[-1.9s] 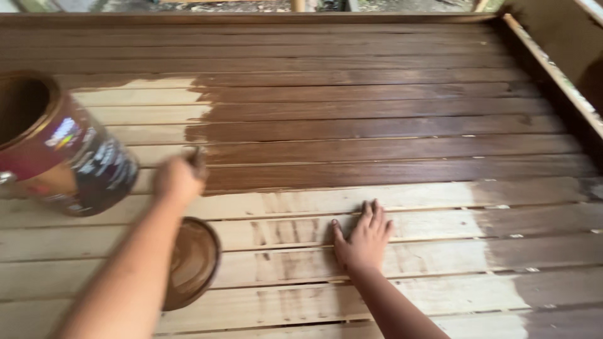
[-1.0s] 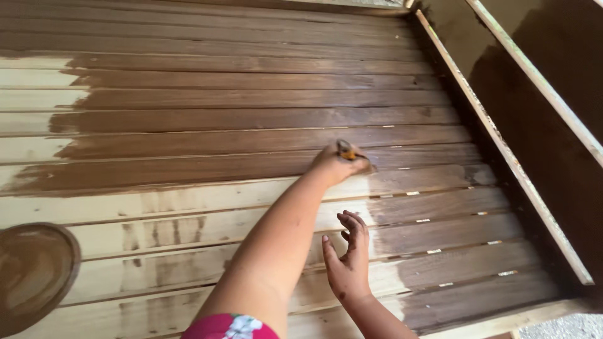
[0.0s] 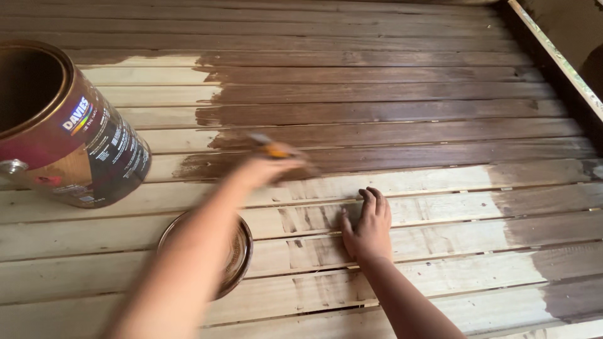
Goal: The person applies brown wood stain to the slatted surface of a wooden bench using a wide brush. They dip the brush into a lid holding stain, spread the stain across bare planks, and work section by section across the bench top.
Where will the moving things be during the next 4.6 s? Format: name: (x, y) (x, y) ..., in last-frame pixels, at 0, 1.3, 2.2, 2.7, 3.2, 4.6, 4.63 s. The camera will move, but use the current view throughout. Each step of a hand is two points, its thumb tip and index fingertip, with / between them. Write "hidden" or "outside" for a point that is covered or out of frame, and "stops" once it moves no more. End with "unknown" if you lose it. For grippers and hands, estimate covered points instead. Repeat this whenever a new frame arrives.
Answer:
wide paintbrush with orange handle: (283, 154) (240, 163) (163, 166) outside (76, 77) outside outside
round stain can lid: (212, 254) (212, 254) (212, 254) (205, 246) (201, 247) (175, 240) (175, 240)
left hand: (302, 163)/(306, 160) (262, 168)/(264, 167) (191, 157)/(178, 158) outside (79, 98)/(68, 87) outside outside
right hand: (346, 212)/(363, 191) (347, 211)/(359, 195) (337, 205)/(347, 187) (235, 261)/(240, 186) (239, 281)/(240, 197) (247, 244)/(264, 198) (247, 245)/(264, 198)

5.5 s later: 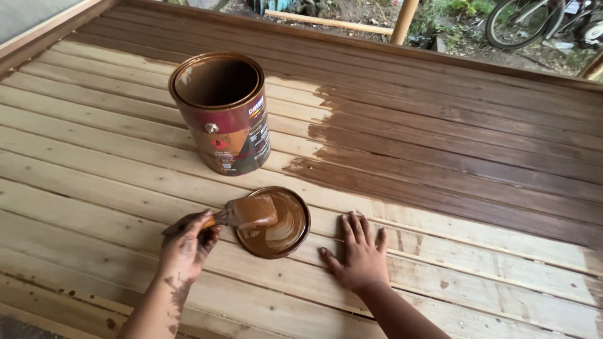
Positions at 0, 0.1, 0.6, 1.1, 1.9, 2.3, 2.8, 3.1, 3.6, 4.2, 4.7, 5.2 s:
wide paintbrush with orange handle: (224, 218) (228, 221) (230, 217) (236, 203) (241, 212) (247, 207) (262, 200) (268, 195) (235, 200) (239, 230) (222, 230) (184, 230)
round stain can lid: (273, 222) (273, 222) (273, 222) (273, 222) (273, 222) (273, 222) (273, 222) (273, 222) (273, 222) (273, 222) (273, 222) (233, 217)
left hand: (205, 216)/(209, 215) (213, 219)/(214, 219) (231, 211)/(226, 215) (239, 204)/(235, 203) (258, 212)/(234, 192) (251, 201)/(234, 192) (268, 193)/(251, 199) (275, 187)/(260, 190) (243, 204)/(243, 191) (253, 225)/(243, 216) (228, 226)/(227, 224) (181, 226)/(182, 220)
right hand: (322, 251)/(347, 214) (322, 250)/(347, 215) (322, 251)/(347, 215) (321, 252)/(346, 216) (321, 252)/(347, 216) (322, 249)/(346, 212) (322, 250)/(347, 215) (321, 250)/(347, 214) (321, 251)/(346, 216) (320, 252)/(346, 216) (294, 265)/(318, 218) (254, 257)/(280, 218)

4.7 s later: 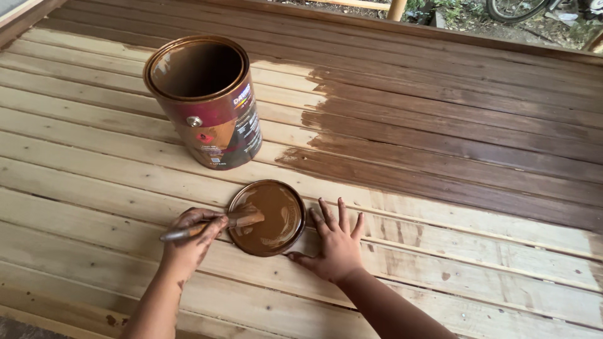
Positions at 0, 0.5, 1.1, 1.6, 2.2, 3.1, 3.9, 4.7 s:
wide paintbrush with orange handle: (215, 225) (176, 227) (262, 195) (328, 186) (525, 222) (370, 194) (457, 220) (343, 194)
round stain can lid: (267, 218) (225, 213) (211, 212) stops
left hand: (221, 221)/(221, 219) (173, 223)/(173, 217) (251, 195)/(253, 188) (333, 189)/(331, 181) (537, 222)/(534, 213) (379, 199)/(378, 188) (465, 221)/(469, 217) (350, 197)/(351, 191)
right hand: (291, 259)/(315, 209) (250, 252)/(276, 210) (375, 279)/(393, 242) (501, 313)/(533, 289) (515, 302)/(548, 294) (507, 287)/(542, 282) (501, 281)/(541, 274) (501, 284)/(540, 277)

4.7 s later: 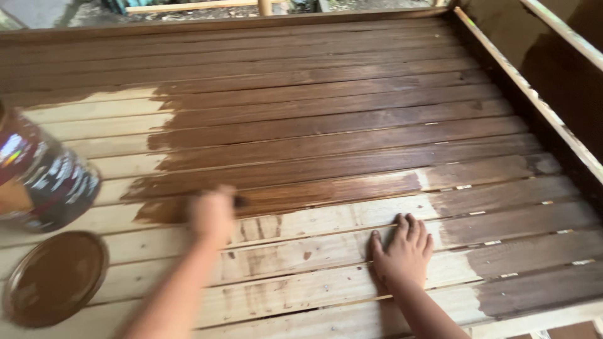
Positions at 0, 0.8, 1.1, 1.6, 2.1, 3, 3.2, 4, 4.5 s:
wide paintbrush with orange handle: (219, 202) (213, 196) (242, 194) (384, 167) (208, 206) (407, 185) (328, 193) (432, 173) (271, 200)
left hand: (226, 202)/(228, 196) (227, 199)/(223, 189) (254, 200)/(250, 189) (400, 170)/(393, 163) (218, 214)/(218, 200) (415, 188)/(406, 182) (340, 197)/(336, 192) (443, 169)/(431, 168) (280, 200)/(276, 198)
right hand: (375, 233)/(404, 215) (377, 238)/(401, 220) (379, 240)/(400, 225) (377, 242)/(399, 228) (379, 241)/(398, 228) (375, 245)/(396, 230) (375, 244)/(396, 229) (373, 252)/(395, 227) (376, 243)/(397, 229)

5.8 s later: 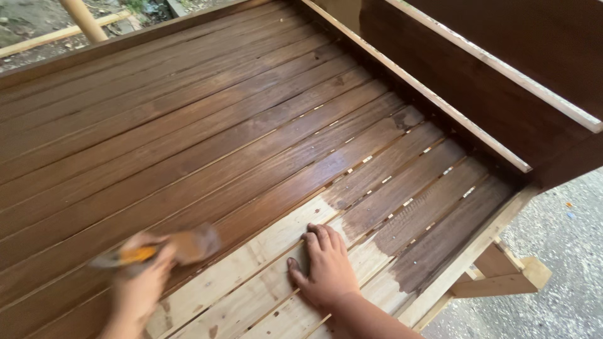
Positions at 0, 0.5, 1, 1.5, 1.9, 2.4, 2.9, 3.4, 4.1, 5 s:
wide paintbrush with orange handle: (160, 251) (272, 185) (322, 152) (179, 235) outside (60, 305) (265, 193) (201, 236) outside (149, 258)
left hand: (171, 249)/(167, 245) (283, 181)/(269, 179) (331, 147)/(321, 149) (190, 230)/(179, 229) outside (82, 301)/(72, 292) (277, 194)/(267, 188) (216, 234)/(205, 231) outside (160, 258)/(154, 251)
right hand: (290, 261)/(306, 236) (290, 265)/(306, 236) (296, 270)/(306, 234) (302, 245)/(315, 220) (261, 262)/(284, 230) (258, 260)/(283, 231) (254, 272)/(278, 241) (253, 268)/(277, 237) (258, 257)/(282, 227) (258, 257)/(281, 227)

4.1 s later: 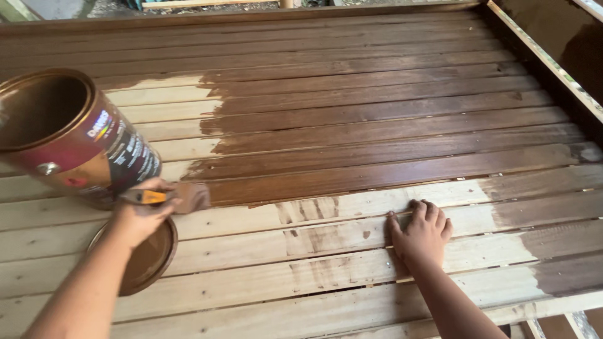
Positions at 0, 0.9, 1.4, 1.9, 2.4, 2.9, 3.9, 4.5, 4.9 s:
wide paintbrush with orange handle: (168, 198) (305, 177) (165, 175) (377, 175) (484, 153) (248, 181) (480, 174) (386, 156) (194, 171)
left hand: (177, 202)/(173, 193) (312, 181)/(310, 174) (179, 180)/(178, 171) (389, 170)/(388, 171) (494, 157)/(491, 156) (261, 179)/(256, 171) (487, 177)/(488, 173) (399, 154)/(392, 148) (208, 170)/(204, 166)
right hand: (391, 214)/(417, 201) (390, 215)/(416, 201) (389, 218)/(415, 202) (430, 254)/(435, 232) (440, 268)/(446, 238) (400, 266)/(409, 246) (453, 283)/(463, 255) (459, 276)/(469, 252) (460, 265)/(468, 247)

